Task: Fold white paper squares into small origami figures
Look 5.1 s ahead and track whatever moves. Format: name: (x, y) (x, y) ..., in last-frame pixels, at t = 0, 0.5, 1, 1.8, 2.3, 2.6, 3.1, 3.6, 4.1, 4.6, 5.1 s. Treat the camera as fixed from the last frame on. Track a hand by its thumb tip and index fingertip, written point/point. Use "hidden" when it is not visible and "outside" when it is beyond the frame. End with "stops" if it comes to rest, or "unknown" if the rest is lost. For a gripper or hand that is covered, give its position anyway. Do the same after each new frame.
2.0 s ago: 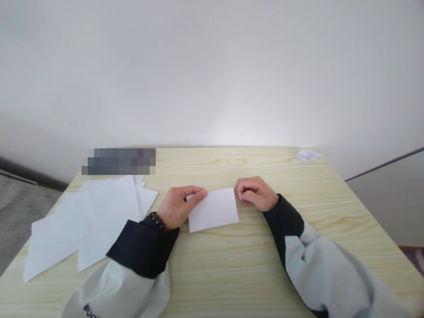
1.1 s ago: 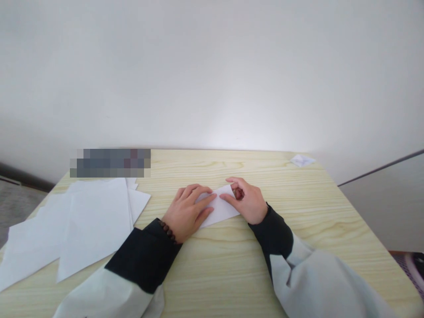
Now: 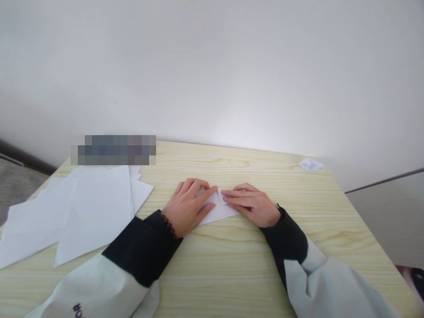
white paper being folded: (217, 207) (217, 206) (217, 207) (218, 205) (218, 206) (217, 205) (216, 209) (211, 217) (215, 215) (222, 212) (227, 213)
left hand: (213, 203)/(218, 190) (213, 203)/(216, 189) (209, 201)/(219, 189) (211, 201)/(220, 190) (210, 201)/(218, 190) (210, 201)/(218, 189) (213, 205)/(213, 191) (212, 195)/(210, 201) (210, 193)/(209, 199) (212, 196)/(211, 202) (212, 201)/(220, 201)
right hand: (232, 203)/(221, 201) (233, 204)/(221, 202) (235, 203)/(221, 202) (234, 198)/(223, 194) (242, 202)/(235, 204) (248, 202)/(241, 207) (224, 199)/(221, 194) (221, 201)/(225, 208) (226, 200)/(225, 206) (231, 192)/(230, 196) (233, 190)/(234, 185)

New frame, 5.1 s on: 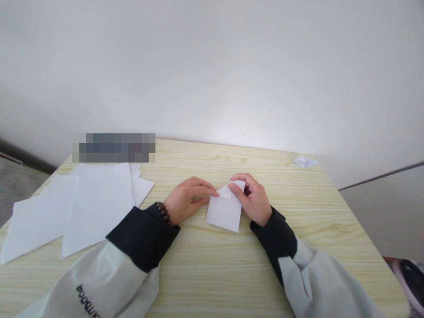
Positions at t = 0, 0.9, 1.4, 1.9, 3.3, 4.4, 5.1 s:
white paper being folded: (225, 208) (221, 180) (219, 182) (219, 182) (220, 182) (223, 182) (223, 195)
left hand: (211, 196)/(219, 197) (211, 199)/(218, 190) (213, 203)/(218, 194) (211, 203)/(218, 192) (212, 205)/(222, 196) (213, 205)/(221, 197) (217, 199)/(211, 197)
right hand: (231, 186)/(231, 181) (229, 185)/(228, 190) (227, 184)/(230, 188) (227, 186)/(229, 188) (227, 184)/(231, 187) (237, 187)/(234, 179) (221, 206)/(226, 191)

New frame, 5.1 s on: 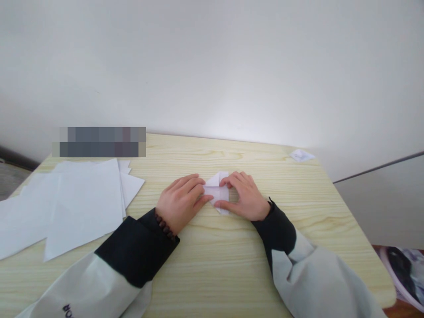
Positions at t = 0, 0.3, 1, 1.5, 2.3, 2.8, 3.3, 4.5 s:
white paper being folded: (217, 192) (216, 198) (212, 199) stops
left hand: (211, 196)/(205, 194) (209, 196)/(209, 191) (209, 193)/(206, 185) (207, 192)/(208, 186) (207, 192)/(207, 185) (207, 192)/(209, 184) stops
right hand: (216, 202)/(221, 187) (225, 190)/(220, 177) (222, 192)/(215, 185) (223, 191)/(216, 194) (226, 196)/(214, 194) (227, 194)/(215, 190) (228, 189)/(216, 187) (227, 197)/(215, 194)

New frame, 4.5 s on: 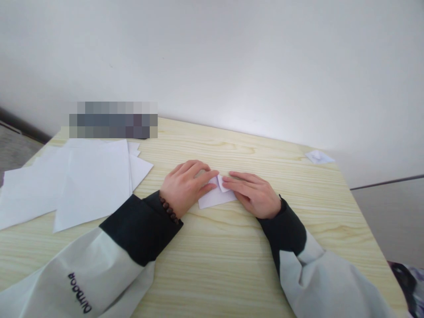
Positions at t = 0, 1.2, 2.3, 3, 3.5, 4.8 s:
white paper being folded: (218, 191) (220, 189) (217, 192) (217, 193) (217, 193) (221, 183)
left hand: (215, 183)/(218, 174) (215, 185)/(219, 174) (214, 185)/(214, 176) (214, 185)/(217, 177) (213, 185)/(219, 177) (215, 182)/(207, 178)
right hand: (235, 190)/(223, 187) (232, 176)/(232, 177) (232, 191)/(220, 187) (229, 196)/(219, 190) (230, 197)/(220, 189) (232, 183)/(230, 168)

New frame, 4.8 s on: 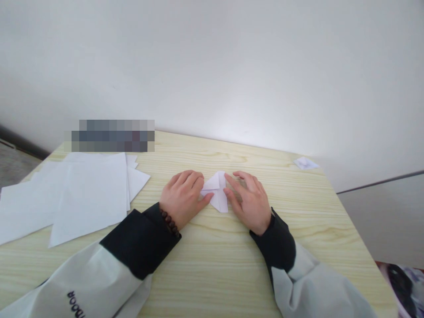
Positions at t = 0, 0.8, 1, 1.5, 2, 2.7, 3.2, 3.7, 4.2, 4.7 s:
white paper being folded: (217, 191) (222, 182) (221, 183) (219, 182) (219, 182) (220, 190) (219, 194) stops
left hand: (211, 190)/(203, 186) (213, 207)/(221, 199) (216, 210)/(223, 199) (216, 211)/(226, 197) (216, 212)/(224, 199) (213, 200)/(217, 196) (208, 192)/(211, 183) (209, 193)/(214, 186) (209, 193)/(213, 191) (207, 193)/(213, 190)
right hand: (227, 191)/(224, 177) (222, 189)/(220, 181) (225, 187)/(226, 185) (223, 190)/(224, 180) (227, 187)/(226, 175) (224, 189)/(223, 178) (224, 190)/(223, 188) (224, 190)/(221, 183) (229, 197)/(220, 192) (235, 200)/(227, 195)

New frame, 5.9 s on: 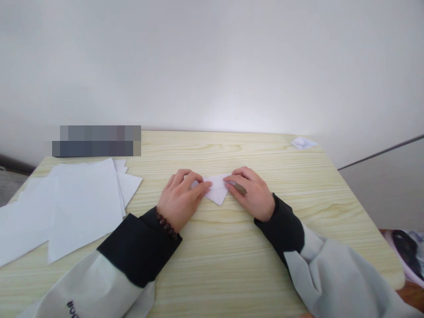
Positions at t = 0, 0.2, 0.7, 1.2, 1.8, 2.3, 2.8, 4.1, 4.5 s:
white paper being folded: (218, 187) (217, 189) (217, 189) (214, 183) (217, 188) (215, 184) (212, 196) (214, 188) (214, 186)
left hand: (208, 190)/(212, 186) (207, 190)/(210, 181) (208, 189)/(211, 181) (209, 187)/(204, 178) (207, 186)/(208, 176) (205, 179)/(202, 178) (212, 192)/(209, 191) (204, 190)/(203, 181) (203, 189)/(202, 177)
right hand: (228, 186)/(224, 183) (228, 186)/(224, 183) (229, 183)/(227, 184) (227, 179)/(225, 181) (225, 182)/(224, 179) (229, 179)/(229, 189) (220, 190)/(228, 203) (228, 185)/(227, 195) (230, 182)/(229, 191)

